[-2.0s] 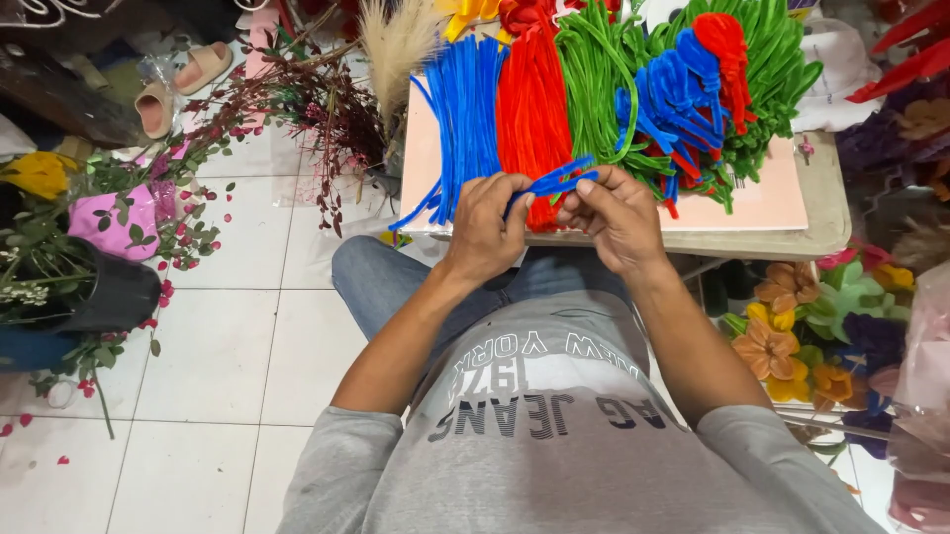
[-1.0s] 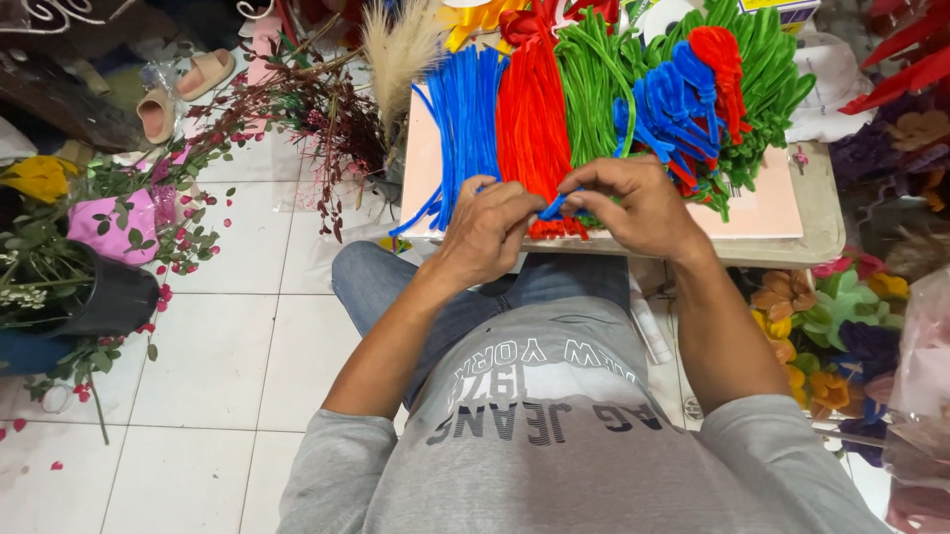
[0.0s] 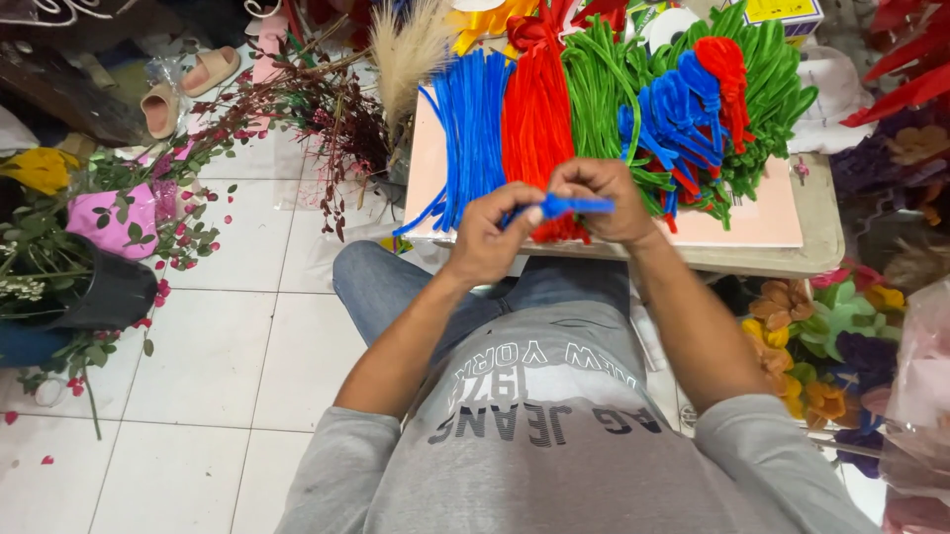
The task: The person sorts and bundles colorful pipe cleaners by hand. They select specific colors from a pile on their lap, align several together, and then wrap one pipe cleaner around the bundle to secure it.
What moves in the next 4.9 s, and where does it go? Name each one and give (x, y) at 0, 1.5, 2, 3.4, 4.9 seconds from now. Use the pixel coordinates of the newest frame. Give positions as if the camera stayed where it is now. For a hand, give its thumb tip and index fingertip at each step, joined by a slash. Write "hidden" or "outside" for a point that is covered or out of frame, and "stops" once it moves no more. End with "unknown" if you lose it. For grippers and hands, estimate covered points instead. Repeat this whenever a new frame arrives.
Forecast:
blue pipe cleaner petal: (549, 208) (545, 224) (554, 173) (567, 228) (540, 207)
left hand: (541, 214)/(549, 201) (539, 223)/(541, 222) (541, 188)/(522, 150) (563, 267)/(572, 250) (531, 190)/(540, 188)
right hand: (554, 188)/(551, 195) (542, 237)/(550, 226) (569, 202)/(553, 212) (579, 191)/(587, 221) (532, 236)/(536, 262)

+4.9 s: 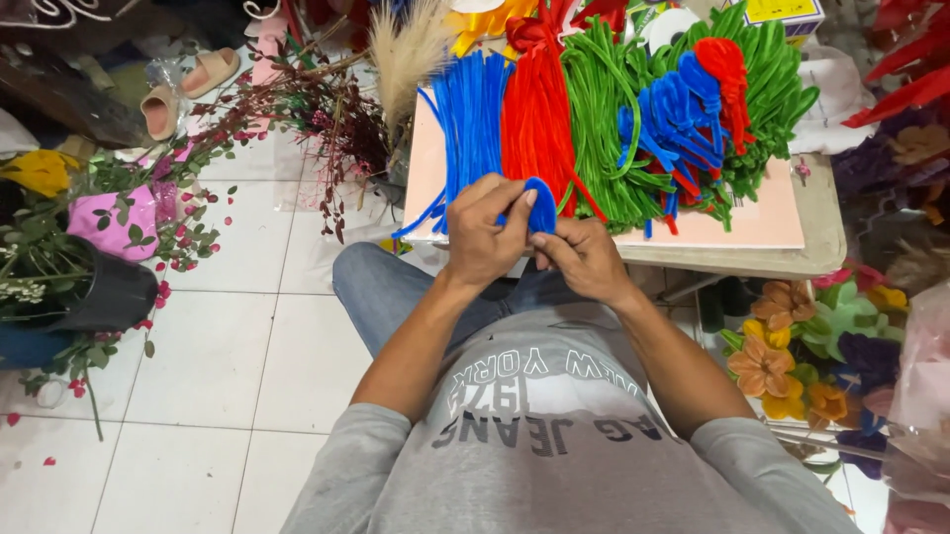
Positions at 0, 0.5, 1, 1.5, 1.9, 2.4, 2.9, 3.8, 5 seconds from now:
blue pipe cleaner petal: (540, 208) (531, 209) (533, 215) (531, 230) (533, 225) (537, 209) (538, 213) (542, 228) (528, 221)
left hand: (531, 191)/(539, 189) (528, 178)/(527, 190) (535, 186)/(529, 205) (529, 191)/(547, 207) (529, 186)/(551, 206) (538, 198)/(546, 205) (529, 221)/(542, 184) (536, 229)/(532, 204) (527, 189)/(523, 212)
right hand: (532, 237)/(536, 263) (526, 233)/(523, 247) (522, 236)/(522, 238) (520, 251)/(521, 260) (523, 243)/(524, 253) (528, 232)/(522, 231) (542, 215)/(526, 224) (546, 216)/(545, 213) (527, 243)/(527, 258)

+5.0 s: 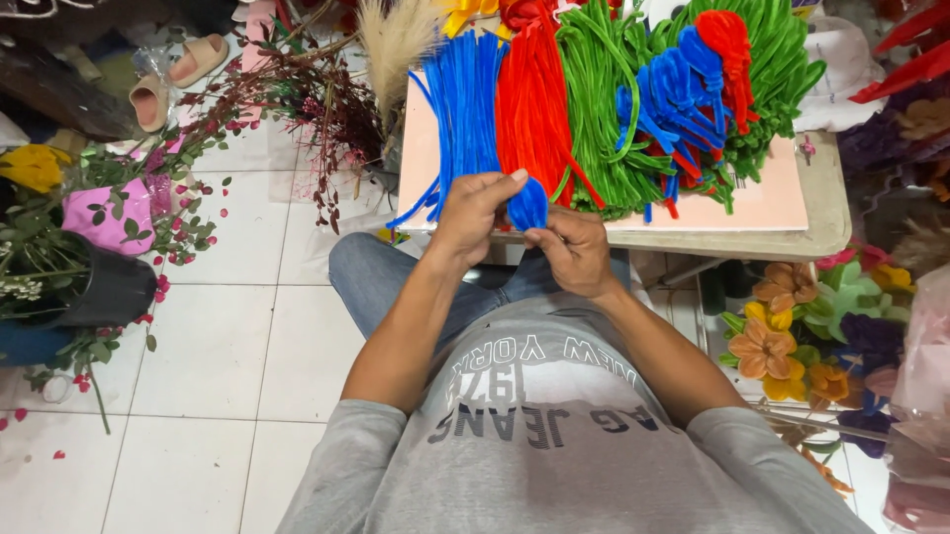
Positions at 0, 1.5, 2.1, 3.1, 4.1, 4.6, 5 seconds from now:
blue pipe cleaner petal: (527, 206) (536, 185) (534, 178) (532, 193) (553, 205) stops
left hand: (526, 173)/(522, 197) (549, 208)/(540, 237) (540, 203)/(525, 231) (529, 165)/(545, 177) (537, 214)/(536, 177) (539, 216)/(537, 178) (551, 210)/(546, 199)
right hand: (525, 228)/(525, 244) (528, 228)/(542, 253) (527, 239)/(531, 245) (537, 227)/(530, 236) (547, 214)/(552, 203) (547, 206)/(550, 206) (552, 189)/(553, 193)

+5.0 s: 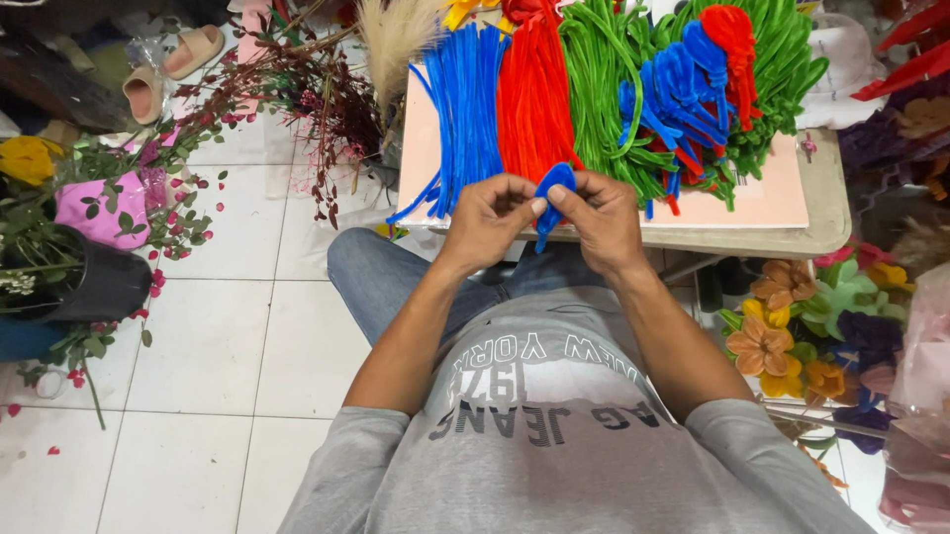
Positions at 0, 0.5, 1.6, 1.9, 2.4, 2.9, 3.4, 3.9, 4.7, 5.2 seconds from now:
blue pipe cleaner petal: (554, 194) (552, 204) (537, 191) (534, 183) (536, 189) (535, 193) (533, 182) (534, 188) (527, 174) (528, 183)
left hand: (547, 205)/(542, 194) (549, 217)/(545, 208) (542, 197)/(539, 196) (535, 194)/(535, 186) (539, 197)/(539, 191) (537, 199)/(535, 197) (537, 192)/(535, 188) (537, 196)/(535, 192) (532, 183)/(528, 180) (526, 188)/(529, 189)
right hand: (549, 184)/(550, 187) (548, 191)/(553, 186) (549, 196)/(555, 190) (545, 192)/(549, 179) (543, 203)/(544, 190) (543, 212)/(550, 203) (541, 198)/(548, 184) (543, 200)/(544, 186) (537, 199)/(537, 186) (540, 211)/(537, 205)

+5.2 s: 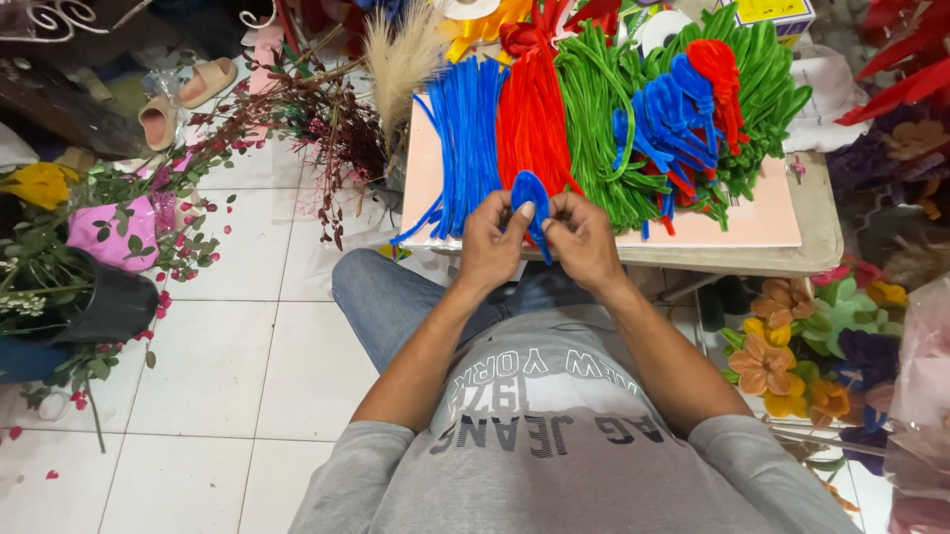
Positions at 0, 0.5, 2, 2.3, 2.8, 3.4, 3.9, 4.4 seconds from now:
left hand: (528, 205)/(531, 206) (529, 201)/(527, 198) (531, 191)/(531, 201) (521, 180)/(522, 200) (516, 186)/(551, 193) (543, 219)/(540, 243) (532, 213)/(519, 257) (541, 207)/(533, 245)
right hand: (541, 227)/(538, 221) (541, 221)/(538, 214) (533, 225)/(531, 242) (524, 229)/(521, 256) (530, 239)/(516, 255) (532, 227)/(526, 254) (521, 267)/(526, 277) (548, 239)/(545, 218)

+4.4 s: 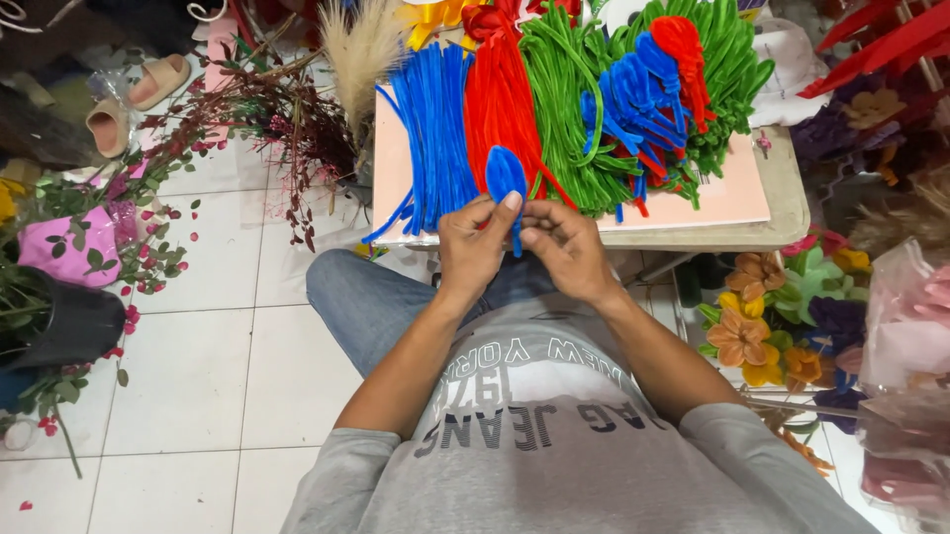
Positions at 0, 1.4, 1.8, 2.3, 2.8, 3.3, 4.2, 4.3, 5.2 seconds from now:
small bunch of red pipe cleaners: hidden hidden hidden hidden (535, 154) (551, 68) (603, 44) (605, 59) (503, 169)
left hand: (515, 199)/(510, 238) (521, 221)/(527, 221) (447, 165)/(443, 153) (485, 156)/(448, 129) (481, 154)/(448, 125) (483, 153)/(450, 126) (481, 144)/(450, 114) (505, 150)/(492, 122) (519, 211)/(530, 217)
right hand: (525, 231)/(520, 210) (626, 65)/(653, 16) (622, 79)/(646, 29) (587, 109)/(597, 79) (531, 174)/(531, 155) (552, 95)/(541, 88) (596, 59)/(595, 61) (602, 70)/(600, 75) (528, 217)/(515, 199)

